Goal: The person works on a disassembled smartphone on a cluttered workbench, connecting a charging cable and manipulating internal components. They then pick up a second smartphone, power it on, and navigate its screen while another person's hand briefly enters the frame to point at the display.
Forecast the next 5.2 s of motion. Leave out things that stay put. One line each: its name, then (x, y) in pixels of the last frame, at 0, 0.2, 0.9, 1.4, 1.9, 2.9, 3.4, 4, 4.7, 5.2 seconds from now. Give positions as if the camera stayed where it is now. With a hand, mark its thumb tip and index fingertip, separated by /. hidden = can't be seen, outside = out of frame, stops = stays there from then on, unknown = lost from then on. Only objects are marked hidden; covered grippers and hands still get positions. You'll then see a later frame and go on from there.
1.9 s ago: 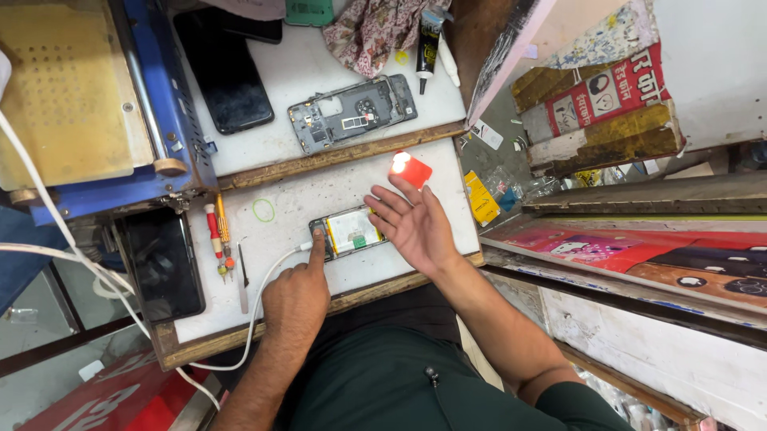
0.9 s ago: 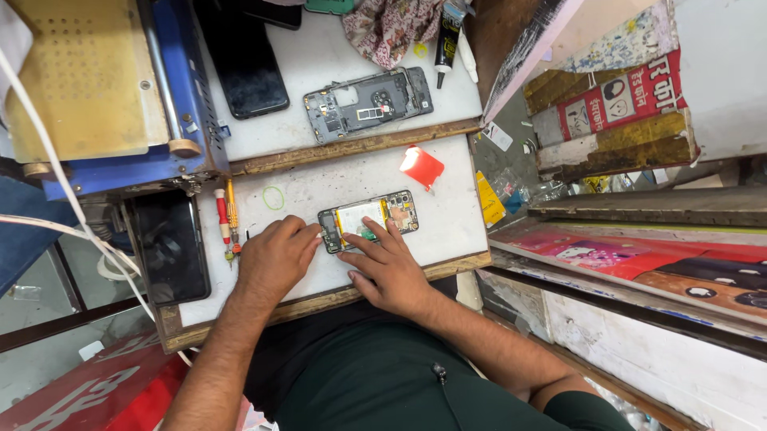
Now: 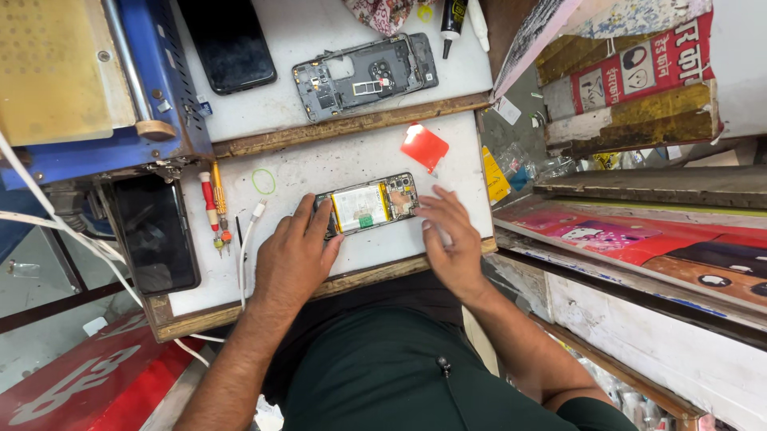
opened smartphone with exposed battery: (366, 206) (368, 205) (365, 206) (349, 206) (352, 205) (374, 208) (374, 199) stops
small black speaker cover: (324, 215) (324, 216) (280, 204) (280, 204) (280, 204) (280, 204) (294, 199) (318, 242) (361, 243) (364, 241)
left hand: (341, 241)/(325, 201) (325, 229)/(316, 201) (332, 259)/(334, 205) (360, 267)/(325, 220) (345, 254)/(310, 212) (353, 249)/(353, 226) (295, 211)/(284, 194) (315, 244)/(313, 220) (354, 250)/(342, 229) (352, 250)/(344, 229)
right hand: (428, 225)/(415, 211) (426, 231)/(424, 202) (413, 224)/(412, 185) (378, 193)/(355, 157) (364, 234)/(370, 165) (381, 244)/(386, 196) (379, 242)/(382, 197) (375, 240)/(379, 197) (385, 231)/(381, 194) (387, 232)/(382, 194)

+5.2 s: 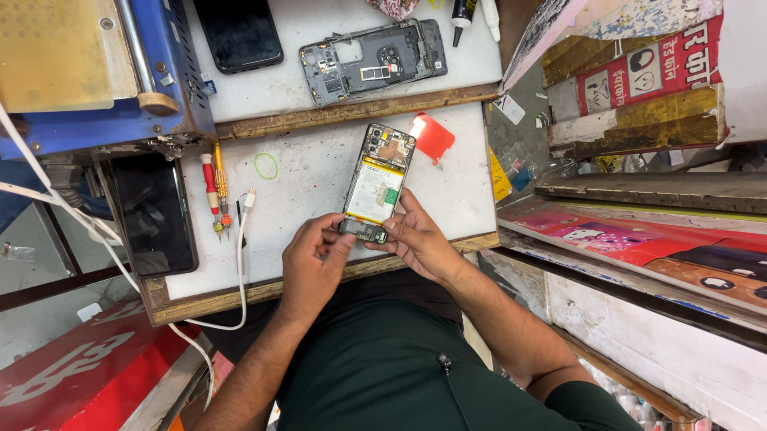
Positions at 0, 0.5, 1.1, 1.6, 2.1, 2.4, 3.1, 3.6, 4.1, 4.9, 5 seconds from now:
small black speaker cover: (363, 230) (358, 231) (354, 230) (328, 216) (330, 213) (328, 205) stops
left hand: (351, 238)/(343, 217) (340, 229)/(343, 214) (340, 227)/(346, 219) (327, 199)/(329, 192) (329, 200)/(321, 177) (330, 216)/(321, 189) (338, 226)/(323, 191) (341, 231)/(326, 199) stops
right hand: (387, 220)/(383, 183) (372, 230)/(375, 188) (369, 229)/(371, 191) (427, 208)/(448, 166) (360, 232)/(339, 214) (366, 238)/(345, 223) (361, 242)/(349, 220) (379, 226)/(374, 206) (377, 231)/(373, 206) (393, 215)/(374, 160) (399, 216)/(377, 156)

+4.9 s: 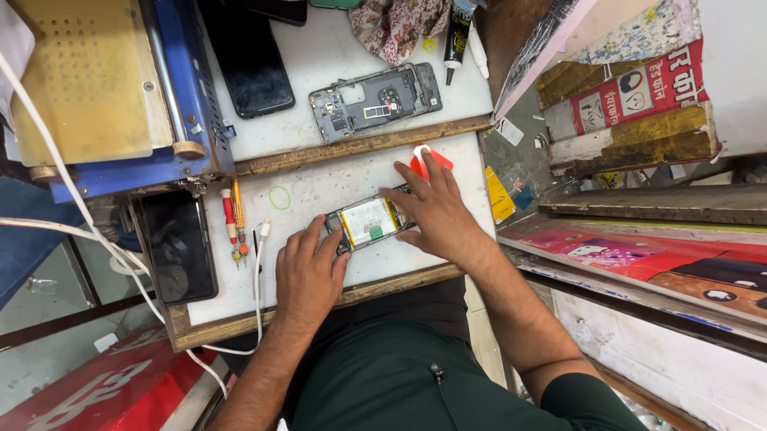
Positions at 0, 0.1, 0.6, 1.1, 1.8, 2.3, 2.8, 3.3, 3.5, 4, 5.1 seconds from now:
floral cloth rag: (398, 26) (398, 26) (398, 26) (398, 26) (398, 26) (398, 26) (398, 26) (398, 26) (398, 26) (398, 26) outside
right hand: (400, 241)/(380, 191) (406, 242)/(383, 188) (397, 241)/(374, 181) (400, 242)/(384, 191) (356, 271)/(341, 227) (356, 282)/(343, 233) (357, 288)/(344, 234) stops

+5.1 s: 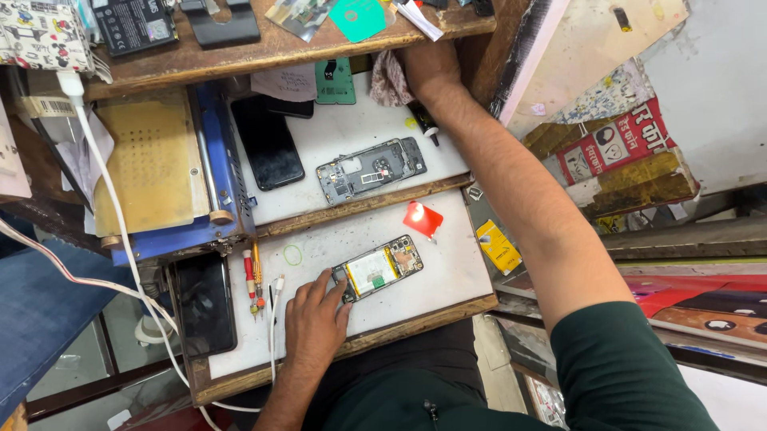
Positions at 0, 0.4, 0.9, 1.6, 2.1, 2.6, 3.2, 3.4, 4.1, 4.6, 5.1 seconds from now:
floral cloth rag: (383, 71) (375, 58) (347, 65) stops
cup of screwdrivers and tools: hidden hidden hidden (330, 89) (330, 122) stops
blue screwdriver with white cap: hidden hidden hidden hidden (338, 74) (340, 77) (342, 81) (342, 79) (453, 118) (445, 112) (441, 124)

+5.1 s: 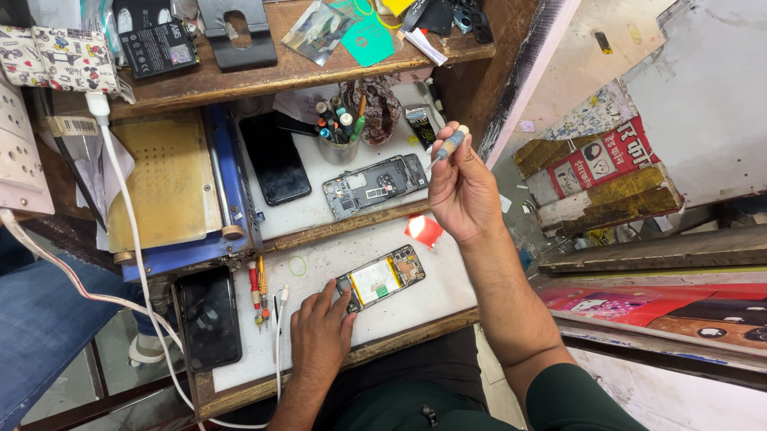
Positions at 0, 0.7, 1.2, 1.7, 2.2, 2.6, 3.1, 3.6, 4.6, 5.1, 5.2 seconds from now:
blue screwdriver with white cap: (447, 147) (404, 109) (342, 111) (325, 107) (325, 107) (325, 107) (329, 107) (356, 109) (389, 120) hidden hidden
dark screwdriver with white cap: (345, 122) (345, 122) (345, 122) (342, 121) (359, 108) (365, 109) hidden hidden hidden hidden hidden
right hand: (469, 139)/(454, 129) (429, 111)/(436, 98) (346, 109)/(344, 97) (347, 128)/(340, 103) (359, 109)/(367, 92) (357, 114)/(358, 101) (338, 138)/(333, 106) (357, 112)/(363, 94) (392, 120)/(399, 103) (335, 104)/(342, 105) (331, 109)/(329, 102)

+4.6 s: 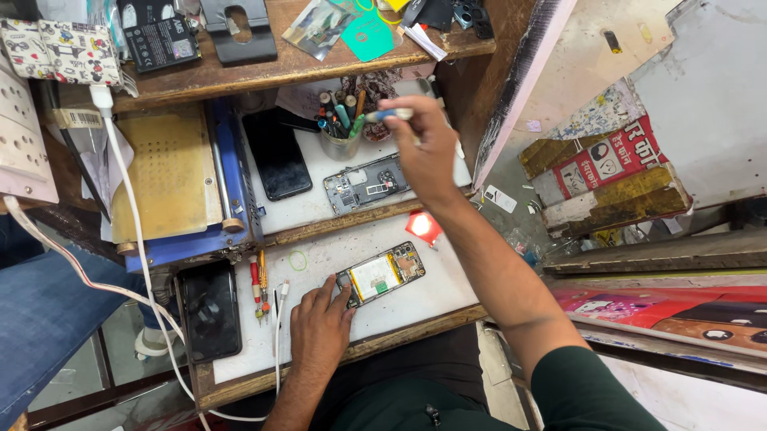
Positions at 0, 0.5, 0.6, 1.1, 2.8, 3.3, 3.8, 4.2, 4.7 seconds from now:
right hand: (389, 115)/(396, 99) (334, 100)/(342, 101) (330, 104)/(329, 98) (370, 61)/(362, 56) outside unknown

